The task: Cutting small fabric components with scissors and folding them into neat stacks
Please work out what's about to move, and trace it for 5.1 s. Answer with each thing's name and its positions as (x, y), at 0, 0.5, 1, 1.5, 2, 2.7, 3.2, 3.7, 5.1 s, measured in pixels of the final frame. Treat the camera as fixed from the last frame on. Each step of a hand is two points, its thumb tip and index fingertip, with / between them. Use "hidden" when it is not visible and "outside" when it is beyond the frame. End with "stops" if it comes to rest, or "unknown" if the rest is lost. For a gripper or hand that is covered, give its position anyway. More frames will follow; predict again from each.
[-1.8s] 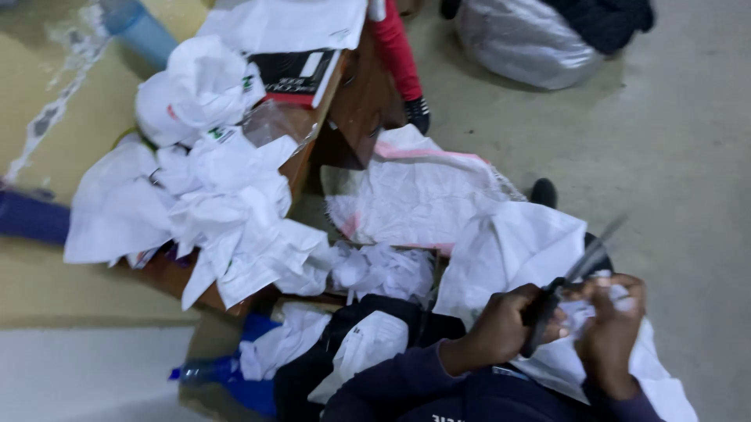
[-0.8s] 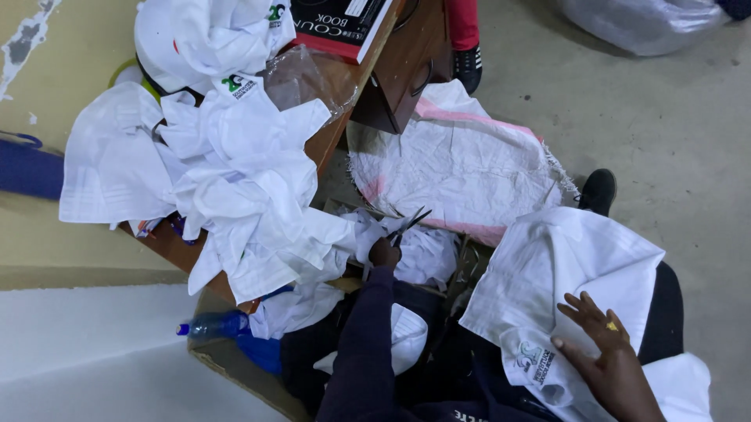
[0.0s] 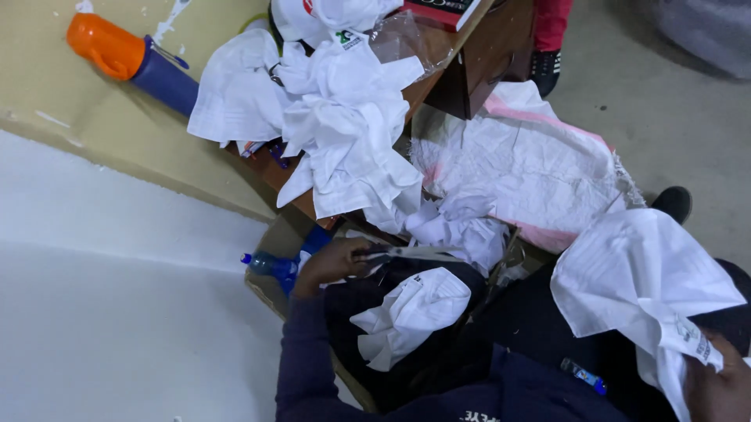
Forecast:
black-handled scissors: (393, 252) (229, 121) (251, 121) (266, 128) stops
white handkerchief with logo: (645, 287) (628, 276) (680, 315) outside outside outside outside outside outside
left hand: (370, 266)/(378, 250) (247, 149)/(232, 157) (258, 145)/(244, 151) (519, 261)/(513, 265) (738, 306)/(741, 274) (693, 251)/(704, 222) outside (646, 153)/(651, 147) outside
right hand: (687, 331)/(674, 329) (659, 331)/(648, 311) outside/(741, 347) outside (740, 299)/(738, 272) outside outside outside outside

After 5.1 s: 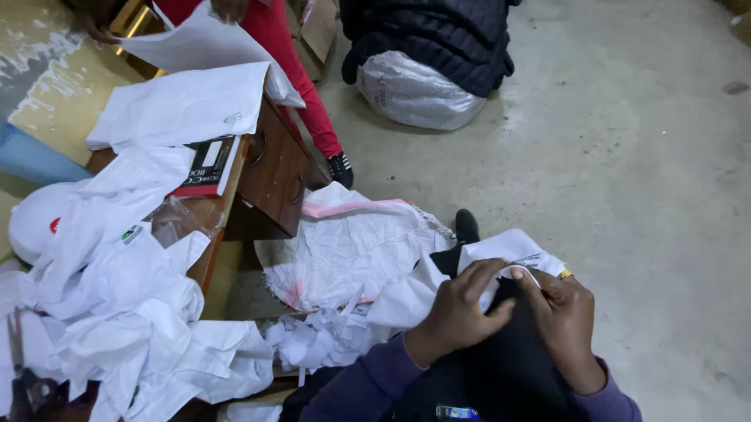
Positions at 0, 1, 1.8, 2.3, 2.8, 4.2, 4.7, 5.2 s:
white handkerchief with logo: (493, 258) (494, 165) (462, 318) (477, 346) stops
white handkerchief with logo: (405, 300) (405, 300) (405, 300) (405, 300) (448, 286) (466, 265) (465, 275) (469, 237)
left hand: (497, 287)/(499, 259) (306, 186)/(325, 155) (335, 370)/(363, 344) (335, 285)/(334, 286) (431, 276)/(450, 257) (479, 277)/(462, 242) (468, 278)/(472, 267) (402, 235)/(408, 234)

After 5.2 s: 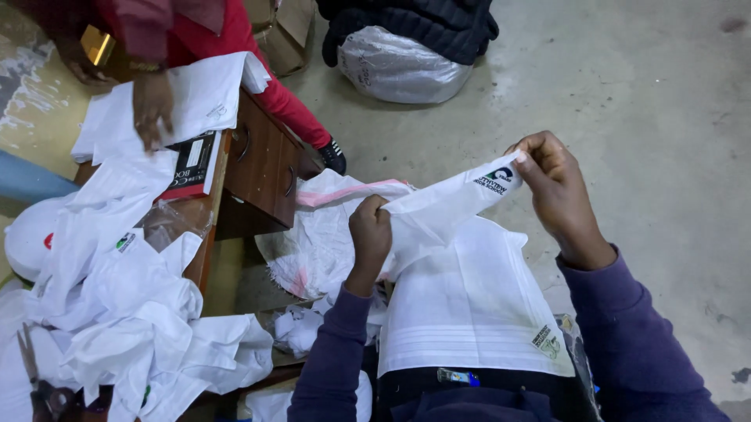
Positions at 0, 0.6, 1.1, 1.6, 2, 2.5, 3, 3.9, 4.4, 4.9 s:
white handkerchief with logo: (469, 305) (469, 305) (469, 305) (469, 305) hidden hidden hidden hidden (446, 231) (442, 211)
white handkerchief with logo: (446, 209) (450, 182) (444, 237) (454, 293) (453, 292) (446, 293) (426, 303) (413, 311) (429, 236) (420, 218)
left hand: (383, 215)/(389, 214) (352, 182)/(363, 172) (355, 310)/(369, 294) (357, 348)/(372, 332) (358, 353)/(372, 337) (372, 368)/(380, 345) (379, 368)/(381, 359) (376, 372)/(377, 346) (345, 221)/(354, 207) (358, 273)/(374, 247)
right hand: (516, 157)/(514, 157) (519, 141)/(519, 129) (568, 304)/(554, 292) (555, 360)/(541, 350) (553, 373)/(540, 357) (563, 357)/(552, 350) (538, 370)/(531, 343) (555, 382)/(535, 353) (572, 188)/(545, 174) (587, 269)/(550, 246)

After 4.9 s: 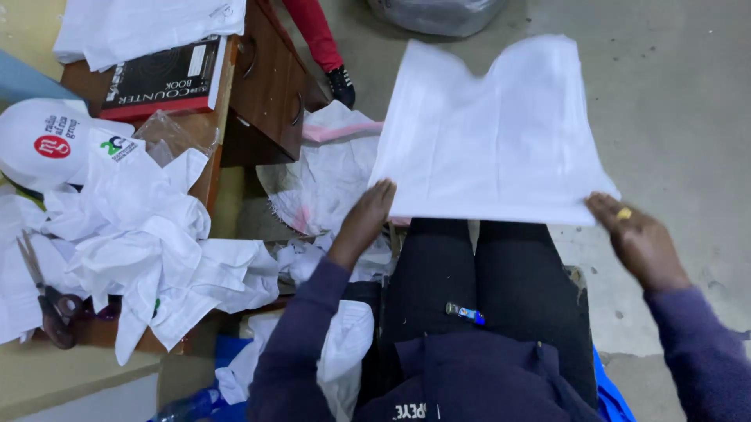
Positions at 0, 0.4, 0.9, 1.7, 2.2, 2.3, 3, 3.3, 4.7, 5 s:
white handkerchief with logo: (487, 147) (457, 255) hidden hidden hidden hidden hidden hidden hidden hidden
white handkerchief with logo: (487, 141) (461, 248) (514, 297) stops
white handkerchief with logo: (346, 352) (346, 352) (333, 349) (477, 221) (456, 219) (456, 212) (479, 120) (527, 198) (485, 192) (483, 236)
left hand: (374, 210)/(395, 185) (367, 306)/(386, 281) (352, 336)/(344, 324) (459, 277)/(476, 278) (370, 221)/(382, 209) (366, 200)/(380, 183) (405, 53)/(394, 4) (545, 201)/(576, 190) (366, 258)/(378, 251) (362, 287)/(375, 280)
right hand: (621, 228)/(588, 200) (593, 343)/(565, 314) (611, 310)/(588, 288) (536, 256)/(531, 251) (513, 252)/(514, 246) (510, 256)/(511, 232) (516, 197)/(520, 207) (520, 229)/(513, 224) (584, 268)/(576, 257) (577, 302)/(567, 289)

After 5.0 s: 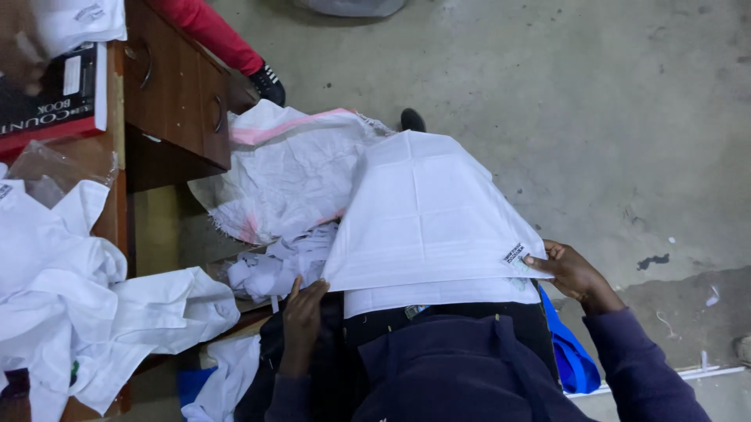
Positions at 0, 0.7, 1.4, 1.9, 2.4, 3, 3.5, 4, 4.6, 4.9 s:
white handkerchief with logo: (428, 217) (426, 228) (416, 234) (447, 245) stops
white handkerchief with logo: (227, 377) (227, 377) (227, 377) (197, 407) (202, 391) (493, 243) (479, 208) (480, 148) (466, 93) (450, 87)
left hand: (316, 295)/(328, 285) (315, 311)/(329, 303) (320, 319)/(333, 312) (243, 355)/(246, 358) (238, 320)/(246, 324) (411, 261)/(432, 273) (477, 235)/(491, 207) (385, 171)/(388, 146) (422, 109)/(427, 81) (344, 98)/(347, 82)
right hand: (526, 263)/(516, 251) (525, 287)/(519, 273) (528, 290)/(521, 278) unknown

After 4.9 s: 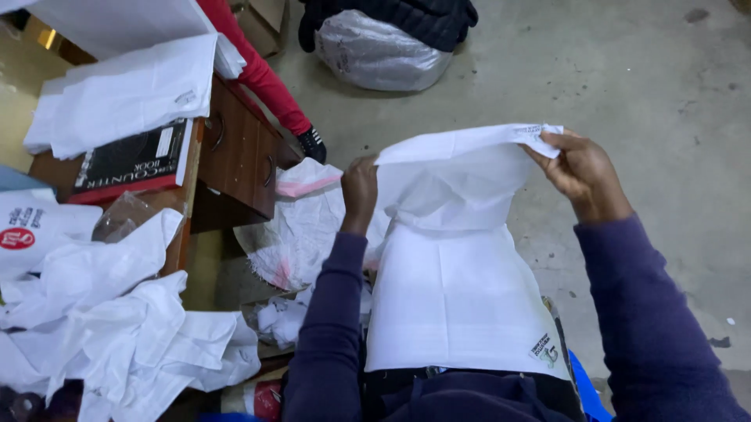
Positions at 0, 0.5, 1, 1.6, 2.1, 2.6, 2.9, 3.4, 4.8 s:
white handkerchief with logo: (458, 170) (456, 191) (456, 278) (454, 285) (310, 359) stops
crumpled white handkerchief with logo: (129, 340) (129, 340) (129, 340) (129, 340) (129, 340) (124, 306) (82, 323) (474, 274) (466, 262)
left hand: (374, 167)/(377, 154) (337, 217)/(352, 208) (355, 344)/(373, 332) (358, 357)/(370, 349) (274, 343)/(276, 331) (148, 323)/(134, 319) outside (441, 344)/(445, 332) (409, 270)/(407, 271)
right hand: (542, 136)/(534, 126) (574, 214)/(567, 203) (559, 329)/(553, 325) (557, 357)/(545, 345) unknown

